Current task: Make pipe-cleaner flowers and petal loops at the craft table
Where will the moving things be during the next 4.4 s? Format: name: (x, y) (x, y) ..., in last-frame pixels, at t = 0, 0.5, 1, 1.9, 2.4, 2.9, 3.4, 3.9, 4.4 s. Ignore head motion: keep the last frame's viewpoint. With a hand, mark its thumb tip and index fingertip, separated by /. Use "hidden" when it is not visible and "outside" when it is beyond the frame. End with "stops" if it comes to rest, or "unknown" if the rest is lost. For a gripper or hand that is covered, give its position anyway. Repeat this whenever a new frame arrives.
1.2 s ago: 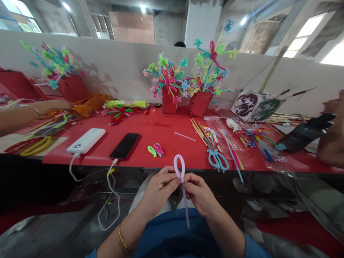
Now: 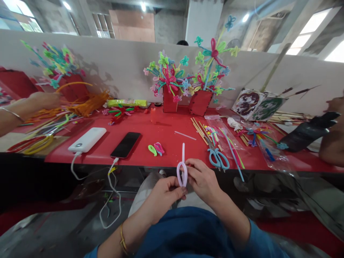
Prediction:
lilac pipe cleaner: (183, 172) (185, 179) (183, 177) (183, 173) (180, 169) (181, 167) (180, 163) (183, 163) (168, 155)
left hand: (187, 188)/(186, 191) (181, 192)/(180, 192) (181, 189)/(185, 188) (183, 184)/(183, 187) (180, 179)/(181, 182) (182, 178)/(185, 181) (181, 174)/(183, 180) (184, 175)/(187, 178) (177, 167)/(178, 165)
right hand: (189, 172)/(181, 169) (189, 170)/(182, 171) (183, 174)/(183, 175) (180, 173)/(182, 174) (179, 164)/(182, 165) (181, 163)/(183, 161) (181, 161)/(180, 160) (181, 161)/(183, 164) (176, 170)/(176, 173)

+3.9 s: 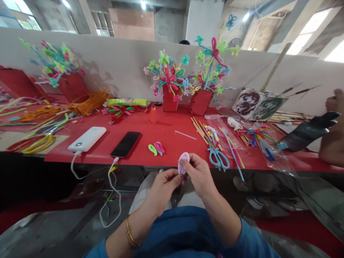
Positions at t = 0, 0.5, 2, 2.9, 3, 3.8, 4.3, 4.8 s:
lilac pipe cleaner: (183, 163) (169, 155) (166, 165) (170, 166) (170, 166) (166, 164) (165, 161) (169, 163)
left hand: (184, 175)/(187, 178) (177, 166)/(179, 165) (177, 169)/(176, 172) (183, 173)/(183, 177) (183, 171)/(183, 174) (181, 166)/(181, 168) (177, 166)/(177, 167) (183, 168)/(181, 169)
right hand: (182, 160)/(183, 163) (176, 169)/(176, 173) (182, 174)/(181, 178) (184, 173)/(186, 179) (184, 171)/(185, 175) (184, 168)/(185, 175) (185, 172)/(181, 170) (184, 173)/(183, 176)

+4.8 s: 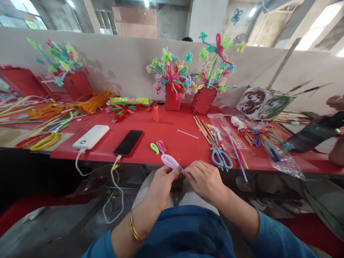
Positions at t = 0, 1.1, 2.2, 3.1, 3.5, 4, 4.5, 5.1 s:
lilac pipe cleaner: (171, 162) (174, 161) (167, 143) stops
long lime-green pipe cleaner: (241, 156) (241, 156) (241, 156) (241, 156) (241, 151) (240, 145) (240, 141) (247, 145)
left hand: (185, 167)/(183, 168) (179, 171)/(180, 168) (179, 182)/(180, 182) (240, 172)/(241, 171) (240, 159)/(246, 155) (238, 158)/(248, 153) (240, 160)/(245, 158) (237, 158)/(241, 157)
right hand: (186, 173)/(185, 176) (182, 171)/(183, 177) (256, 168)/(251, 171) (245, 155)/(242, 159) (249, 152)/(246, 157) (256, 163)/(251, 162) (247, 159)/(244, 159) (255, 162)/(252, 163)

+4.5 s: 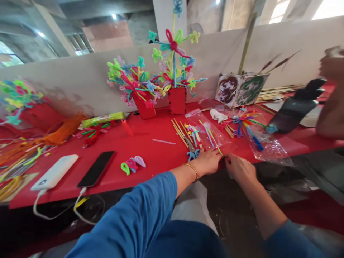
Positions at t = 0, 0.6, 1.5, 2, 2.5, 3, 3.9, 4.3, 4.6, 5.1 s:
long lime-green pipe cleaner: (214, 140) (221, 145) (282, 170) (280, 168) (270, 166) (257, 152) (197, 144) (197, 144) (197, 142) (209, 147)
left hand: (219, 162)/(225, 157) (217, 160)/(223, 156) (217, 159)/(222, 156) (218, 159)/(220, 161) (217, 155)/(220, 153) (225, 176)/(232, 173) (186, 213)/(194, 209) (178, 216)/(186, 211) (176, 218)/(184, 215) (177, 216)/(184, 214)
right hand: (227, 159)/(226, 159) (235, 161)/(234, 161) outside (337, 223)/(337, 216) (324, 218)/(325, 213) (299, 198)/(301, 192) (217, 159)/(220, 158) (211, 159)/(214, 157) (212, 159)/(209, 153) (232, 179)/(228, 174)

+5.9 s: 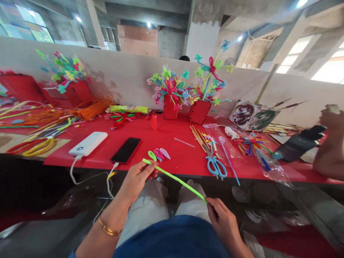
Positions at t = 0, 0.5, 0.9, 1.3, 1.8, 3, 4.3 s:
long lime-green pipe cleaner: (175, 178) (176, 182) (179, 183) (206, 191) (179, 183) (180, 183) (182, 201)
left hand: (156, 163)/(158, 167) (172, 178)/(174, 179) (168, 183)/(173, 183) (170, 190)/(173, 194) (173, 185)/(174, 189) (171, 187)/(173, 191) (184, 192)/(182, 193)
right hand: (210, 206)/(204, 202) (180, 185)/(174, 184) (182, 186)/(177, 185) (180, 190)/(177, 192) (183, 184)/(177, 184) (187, 184)/(184, 186) (185, 180)/(187, 185)

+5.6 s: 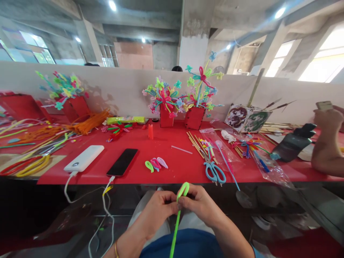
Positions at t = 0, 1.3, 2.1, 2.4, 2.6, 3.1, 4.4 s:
long lime-green pipe cleaner: (178, 214) (178, 193) (180, 186) (183, 195) (183, 197) (178, 192) (176, 197)
left hand: (185, 201)/(180, 210) (177, 182)/(176, 188) (176, 182)/(176, 190) (178, 183)/(178, 191) (178, 183)/(179, 193) (178, 184)/(178, 190) (181, 188)/(181, 193)
right hand: (179, 199)/(178, 202) (175, 187)/(175, 192) (181, 186)/(182, 191) (180, 185)/(181, 187) (179, 186)/(179, 188) (178, 187)/(181, 186) (179, 181)/(179, 188)

